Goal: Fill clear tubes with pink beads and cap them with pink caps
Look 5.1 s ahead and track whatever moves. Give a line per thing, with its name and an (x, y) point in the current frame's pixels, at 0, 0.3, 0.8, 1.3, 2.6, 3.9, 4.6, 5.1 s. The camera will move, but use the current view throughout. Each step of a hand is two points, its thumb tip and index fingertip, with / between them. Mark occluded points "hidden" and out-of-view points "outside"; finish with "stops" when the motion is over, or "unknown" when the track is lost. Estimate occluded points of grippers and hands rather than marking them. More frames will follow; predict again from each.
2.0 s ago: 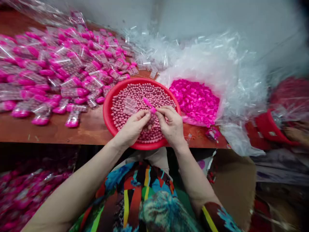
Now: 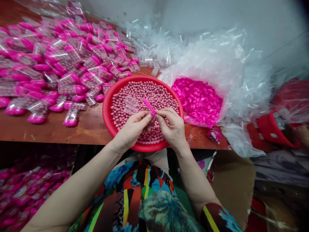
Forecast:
pink cap: (153, 111) (153, 113) (158, 115) (154, 110) hidden hidden hidden hidden
clear plastic tube: (131, 106) (131, 106) (131, 106) (131, 106) hidden hidden (156, 117) (153, 120)
pink cap: hidden hidden hidden hidden hidden hidden (196, 103) (157, 114)
clear plastic tube: (130, 111) (130, 111) (130, 111) (130, 111) (132, 122) (134, 120) stops
right hand: (158, 115)/(153, 115) (161, 119)/(156, 118) (173, 106)/(159, 98) (147, 128)/(164, 99) (132, 123)/(136, 118) (196, 112)/(192, 110) (193, 102)/(193, 102) (163, 115)/(156, 113)

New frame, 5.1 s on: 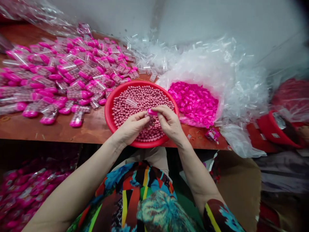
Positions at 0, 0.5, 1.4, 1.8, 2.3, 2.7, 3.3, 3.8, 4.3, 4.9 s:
pink cap: (152, 112) (149, 113) (157, 124) hidden hidden hidden hidden hidden hidden hidden
clear plastic tube: (133, 119) (133, 119) (133, 119) (133, 119) (135, 122) (144, 120) (150, 110) (160, 111) (154, 114) (149, 119)
pink cap: hidden hidden hidden hidden hidden hidden hidden hidden (185, 105) (153, 110)
left hand: (153, 118)/(155, 113) (153, 116)/(155, 116) (159, 125)/(156, 130) (155, 126)/(155, 129) unknown
right hand: (158, 113)/(151, 111) (155, 115)/(151, 114) (164, 110)/(153, 109) (148, 104)/(140, 104) (145, 121)/(146, 119) (153, 126)/(149, 119) (161, 113)/(159, 107) (182, 107)/(182, 107) (185, 108)/(186, 106) (154, 115)/(154, 112)

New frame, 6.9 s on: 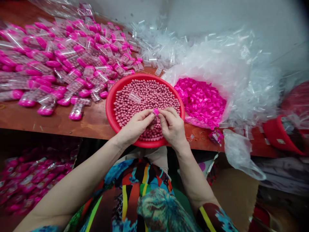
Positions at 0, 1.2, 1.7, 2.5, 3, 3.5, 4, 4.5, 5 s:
clear plastic tube: (135, 98) (135, 98) (135, 98) (145, 99) (153, 102) (161, 105) (153, 117) (148, 118) (144, 113)
pink cap: hidden hidden hidden hidden hidden (187, 109) (159, 108) (150, 107) (150, 100)
left hand: (159, 115)/(160, 117) (159, 111)/(159, 115) (159, 110)/(157, 115) (152, 102)/(150, 98) (148, 104)/(147, 108) (166, 109)/(163, 105) (153, 111)/(159, 115) (148, 106)/(149, 115) (145, 105)/(146, 107)
right hand: (161, 115)/(155, 113) (162, 105)/(160, 94) (145, 117)/(151, 102) (147, 107)/(144, 99) (173, 113)/(169, 111) (185, 109)/(184, 107) (164, 110)/(162, 102) (159, 113)/(154, 112) (152, 103)/(152, 102)

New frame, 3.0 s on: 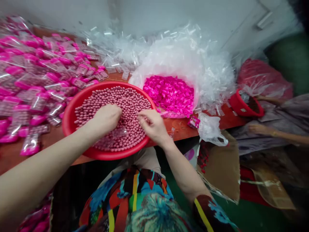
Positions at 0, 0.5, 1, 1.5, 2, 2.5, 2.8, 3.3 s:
clear plastic tube: (116, 111) (127, 111) (119, 128) (115, 129) (107, 126) (110, 127) (110, 129) (113, 134)
pink cap: hidden (161, 107) (127, 115) (113, 118) (117, 109) (111, 116) (112, 119) (120, 129)
left hand: (117, 114)/(118, 117) (132, 115)/(131, 111) (118, 121)/(125, 123) (110, 117)/(115, 126) (106, 118)/(109, 119) (114, 121)/(119, 120) (114, 122)/(119, 122) (122, 128)/(124, 132)
right hand: (141, 117)/(138, 115) (158, 107)/(158, 106) (132, 116)/(128, 108) (127, 121)/(123, 121) (119, 112)/(121, 110) (117, 117)/(114, 117) (117, 122)/(114, 123) (116, 108)/(111, 109)

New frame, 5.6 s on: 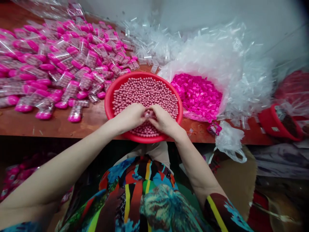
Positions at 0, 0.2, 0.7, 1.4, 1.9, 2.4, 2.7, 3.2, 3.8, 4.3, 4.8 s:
clear plastic tube: (148, 114) (152, 112) (152, 113) (152, 114) (149, 119) (149, 119) (146, 117) (146, 116) (139, 108) (145, 111) (147, 110)
pink cap: hidden hidden (184, 102) (169, 98) (150, 101) (149, 104) (148, 103) (150, 103) (151, 102) (148, 102) (152, 100)
left hand: (149, 116)/(146, 117) (149, 114)/(148, 117) (158, 115)/(158, 115) (150, 108)/(157, 112) (152, 105)/(151, 118) (146, 100)/(150, 120) (142, 98)/(153, 114) unknown
right hand: (148, 117)/(145, 112) (152, 116)/(149, 105) (185, 102)/(183, 100) (177, 101)/(174, 96) (152, 122)/(152, 117) (151, 124)/(154, 118) (151, 119)/(154, 115) (151, 117)/(156, 115) (150, 105)/(149, 103) (151, 104)/(145, 101) (156, 102)/(151, 98)

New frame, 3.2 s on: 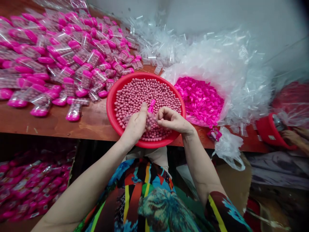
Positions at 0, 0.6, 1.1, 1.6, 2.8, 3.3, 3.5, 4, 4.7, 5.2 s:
clear plastic tube: (150, 120) (144, 111) (150, 115) (152, 114) (150, 116) (159, 123) (157, 124) (150, 113) (145, 107) hidden
pink cap: (154, 106) (155, 105) (153, 106) (158, 104) (152, 108) (166, 121) (164, 123) (152, 104) (146, 99) hidden
clear plastic tube: (127, 119) (127, 119) (127, 119) (127, 119) (127, 119) (127, 119) (127, 119) hidden hidden (139, 116)
right hand: (156, 122)/(161, 120) (154, 108)/(153, 105) (157, 108)/(151, 104) (162, 106)/(157, 102) (157, 113)/(151, 107) (180, 96)/(152, 93) (169, 94)/(145, 94) (143, 119)/(152, 96) (142, 115)/(145, 96) (142, 122)/(138, 117)

